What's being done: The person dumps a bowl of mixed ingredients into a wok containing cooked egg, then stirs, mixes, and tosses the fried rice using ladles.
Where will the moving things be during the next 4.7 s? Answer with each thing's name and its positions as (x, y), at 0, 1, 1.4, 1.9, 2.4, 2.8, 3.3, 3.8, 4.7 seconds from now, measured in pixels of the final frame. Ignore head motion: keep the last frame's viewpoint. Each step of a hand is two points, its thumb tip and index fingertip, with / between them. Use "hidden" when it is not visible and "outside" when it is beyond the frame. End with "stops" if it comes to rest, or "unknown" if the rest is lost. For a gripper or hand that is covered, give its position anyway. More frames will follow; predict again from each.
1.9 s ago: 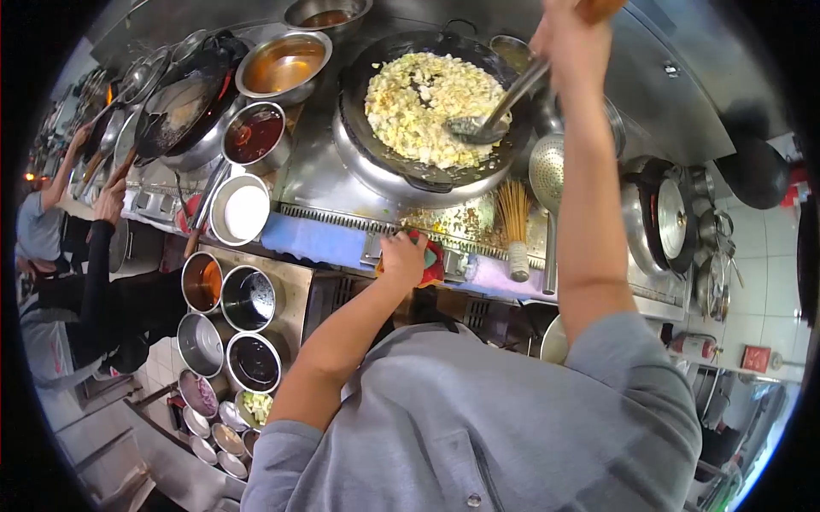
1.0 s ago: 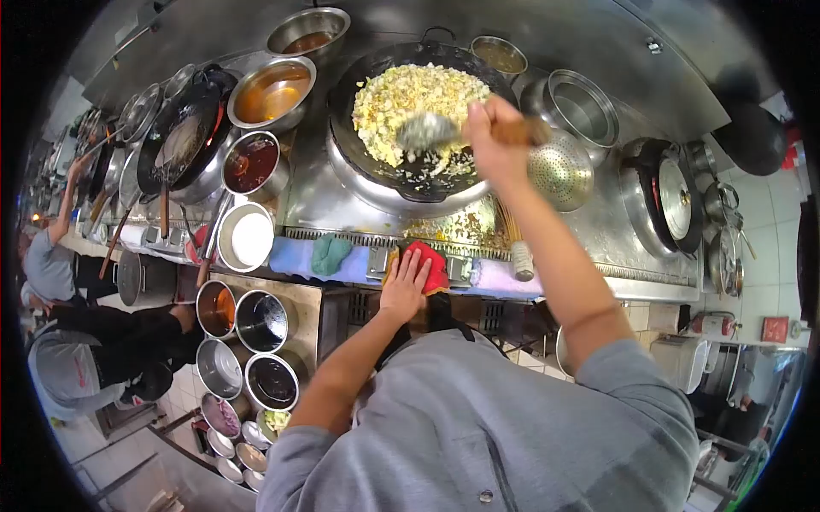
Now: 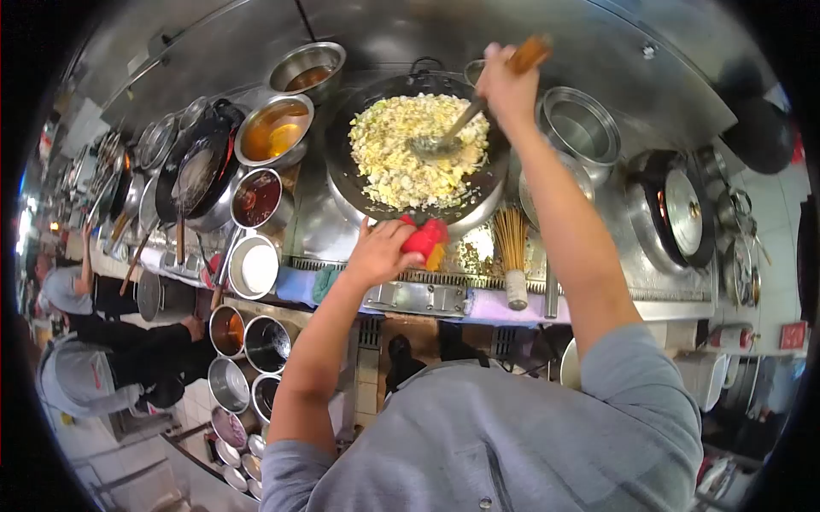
metal ladle with wooden handle: (469, 115) (419, 183) (416, 199) (422, 195) (433, 211) (425, 212) (439, 228) (441, 230) (437, 113)
black wok with loop handles: (418, 148) (404, 174) (399, 171) (404, 193) (403, 212) (405, 203) (398, 202) (393, 189) (415, 160)
red and orange cloth: (425, 239) (436, 290) (434, 278) (433, 300) (433, 334) (431, 316) (432, 322) (446, 283) (435, 240)
left hand: (420, 252)/(415, 228) (440, 294)/(424, 293) (437, 285)/(416, 284) (437, 303)/(419, 299) (435, 324)/(416, 321) (433, 315)/(414, 314) (436, 309)/(411, 305) (440, 296)/(419, 291) (437, 252)/(419, 249)
right hand: (484, 54)/(495, 77) (472, 93)/(478, 114) (469, 116)/(478, 138) (474, 125)/(484, 144) (474, 121)/(489, 144) (463, 143)/(479, 163) (488, 128)/(503, 152) (510, 128)/(514, 155) outside/(521, 31)

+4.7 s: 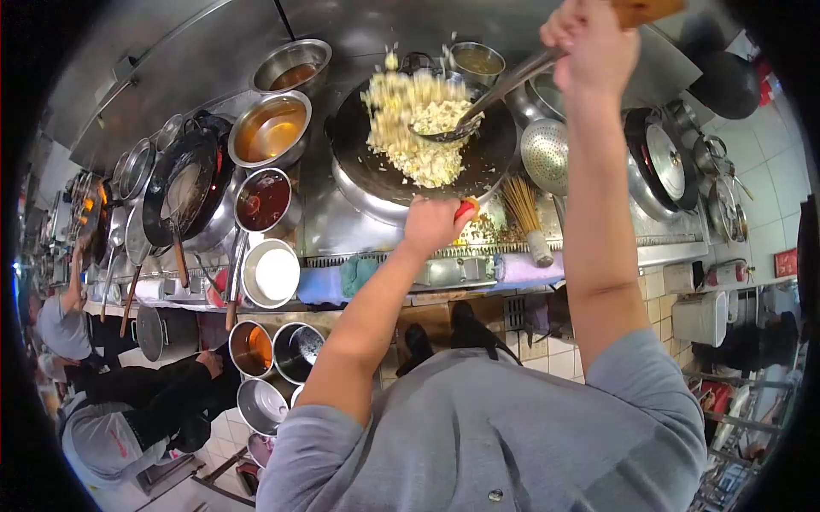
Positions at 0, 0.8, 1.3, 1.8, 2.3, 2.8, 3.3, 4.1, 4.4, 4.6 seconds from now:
metal ladle with wooden handle: (515, 77) (455, 93) (442, 82) (447, 68) (439, 50) (480, 57) (464, 100) (441, 95) (447, 82) (421, 74)
black wok with loop handles: (425, 140) (427, 126) (424, 126) (421, 124) (422, 120) (424, 126) stops
right hand: outside/(585, 19) (450, 46)/(464, 67) (445, 14)/(462, 35) (437, 11)/(453, 31) outside/(444, 3) outside/(469, 3) (456, 58)/(471, 79) (437, 44)/(455, 62) (450, 14)/(453, 31) (424, 5)/(429, 23)

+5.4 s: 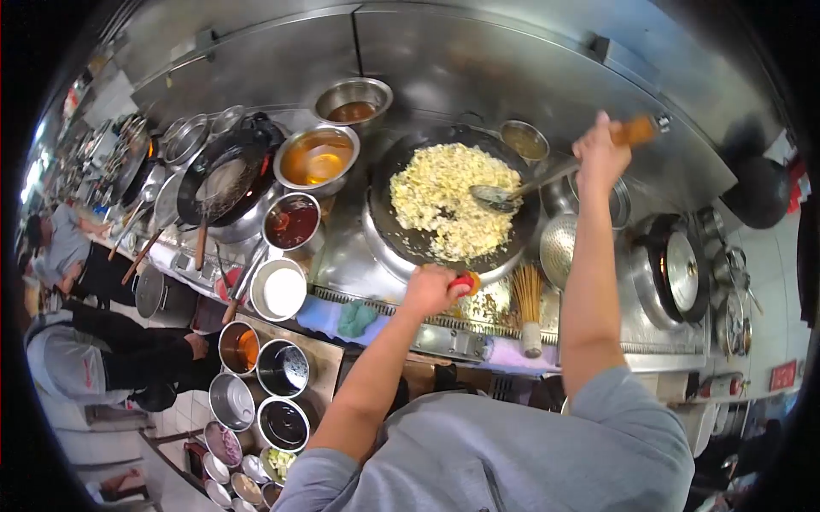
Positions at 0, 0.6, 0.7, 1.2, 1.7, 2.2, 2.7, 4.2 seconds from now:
metal ladle with wooden handle: (553, 175) (526, 150) (499, 161) (512, 191) (526, 205) (507, 246) (503, 251) (512, 291)
black wok with loop handles: (454, 200) (454, 199) (453, 199) (453, 199) (455, 208) (447, 227) (449, 243) (436, 251)
red and orange cloth: (465, 283) (464, 283) (464, 283) (463, 284) (467, 294) (475, 320) (461, 344) (492, 326)
left hand: (467, 289)/(451, 284) (468, 288)/(452, 282) (468, 288)/(451, 283) (466, 288)/(452, 283) (472, 291)/(458, 288) (479, 327)/(459, 327) (471, 346)/(451, 343) (489, 334)/(475, 320)
right hand: (581, 122)/(578, 134) (554, 81)/(556, 100) (529, 94)/(531, 110) (521, 115)/(528, 133) (577, 165)/(575, 184) (582, 194)/(576, 209) (567, 207)/(564, 228) (600, 242)/(592, 263)

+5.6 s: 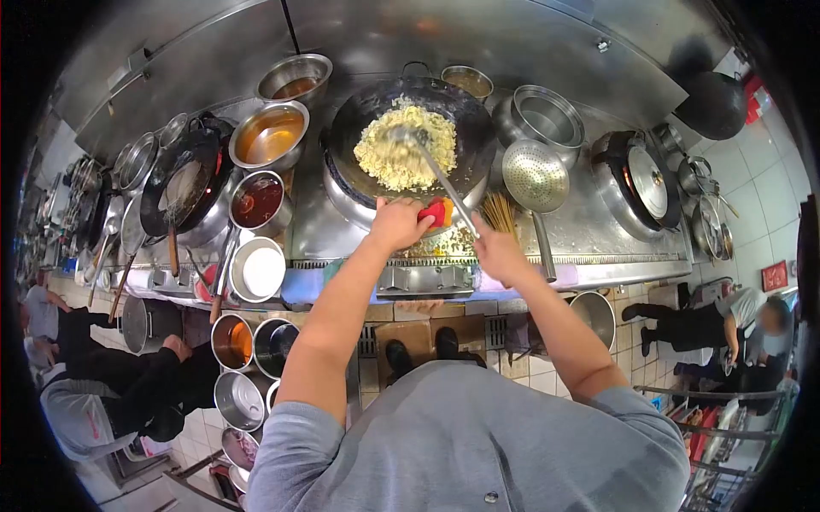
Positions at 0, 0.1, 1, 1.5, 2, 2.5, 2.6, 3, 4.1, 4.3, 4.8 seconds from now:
metal ladle with wooden handle: (445, 182) (448, 187) (469, 185) (461, 200) (465, 208) (517, 264) (512, 248) (492, 231) (431, 193) (471, 201) (463, 194)
black wok with loop handles: (411, 142) (411, 141) (413, 139) (412, 140) (410, 159) (409, 186) (412, 177) (407, 151) (409, 145) (410, 136) (408, 168)
red and orange cloth: (436, 212) (436, 214) (434, 215) (436, 218) (451, 242) (453, 256) (453, 233) (435, 232) (428, 218) (433, 212) (446, 260)
left hand: (430, 221)/(419, 213) (433, 219)/(419, 216) (435, 215)/(419, 217) (437, 215)/(422, 217) (459, 250)/(441, 251) (461, 247)/(435, 251) (462, 224)/(439, 229) (441, 237)/(424, 237) (431, 219)/(415, 225) (437, 216)/(424, 220) (453, 265)/(435, 269)
right hand: (477, 241)/(476, 212) (483, 242)/(480, 216) (512, 221)/(505, 202) (504, 255)/(503, 225) (513, 265)/(501, 238) (584, 311)/(562, 274) (571, 298)/(549, 265) (546, 290)/(538, 265) (470, 238)/(469, 219) (523, 280)/(518, 244) (505, 253)/(495, 223)

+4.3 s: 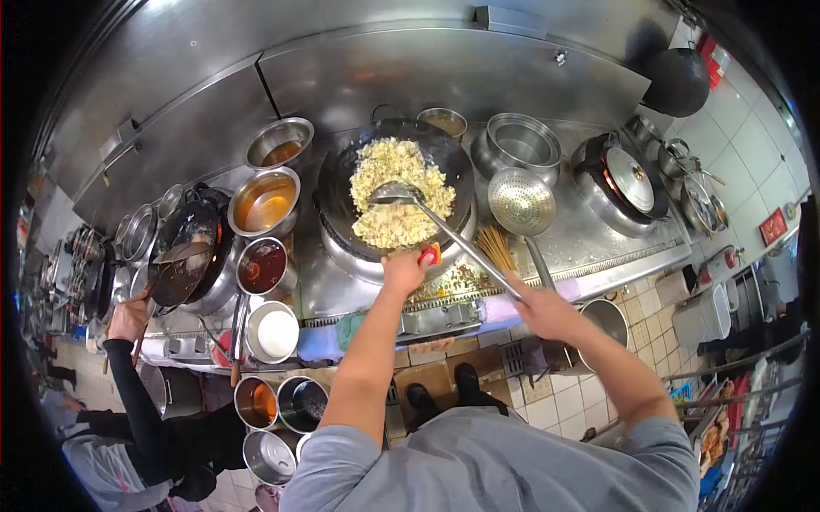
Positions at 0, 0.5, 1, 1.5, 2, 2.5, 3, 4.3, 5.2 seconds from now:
metal ladle with wooden handle: (461, 241) (453, 236) (502, 281) (439, 250) (430, 114) (412, 139) (387, 140) (449, 145) (397, 137)
black wok with loop handles: (396, 188) (400, 219) (403, 234) (393, 203) (396, 192) stops
red and orange cloth: (429, 256) (449, 299) (454, 285) (432, 269) (430, 261) stops
left hand: (433, 260)/(422, 265) (457, 303)/(440, 309) (457, 278)/(437, 285) (438, 270)/(424, 274) (433, 260)/(420, 260) stops
right hand: (522, 304)/(512, 272) (501, 283)/(487, 257) (577, 318)/(550, 294) (489, 282)/(472, 271) (423, 22)/(434, 45) (395, 80)/(406, 95) (374, 73)/(386, 84) (439, 103)/(452, 120) (378, 84)/(393, 96)

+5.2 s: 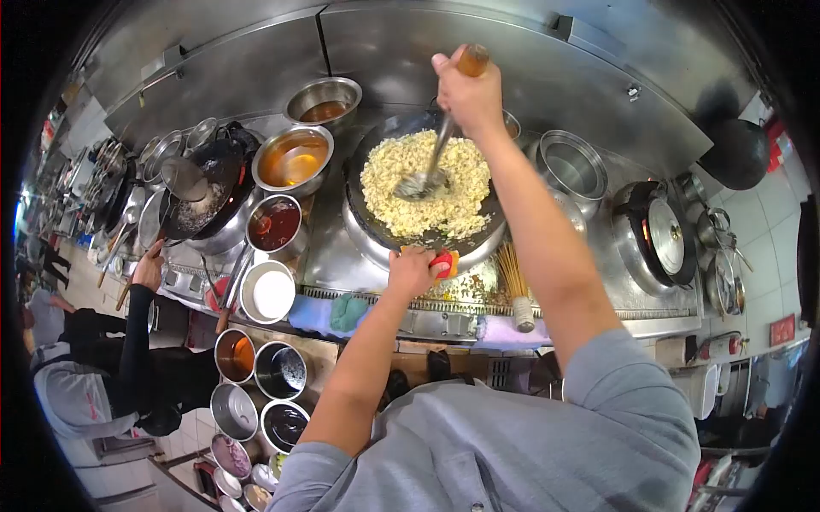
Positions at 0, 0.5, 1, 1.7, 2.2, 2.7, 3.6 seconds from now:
metal ladle with wooden handle: (443, 134) (453, 132) (458, 116) (465, 155) (482, 137) (501, 162) (499, 115)
right hand: (437, 71)/(451, 88) (456, 66)/(462, 80) (457, 52)/(462, 65) (460, 110)/(478, 129) (504, 69)/(507, 85) (495, 85)/(510, 107) (505, 46)/(509, 58)

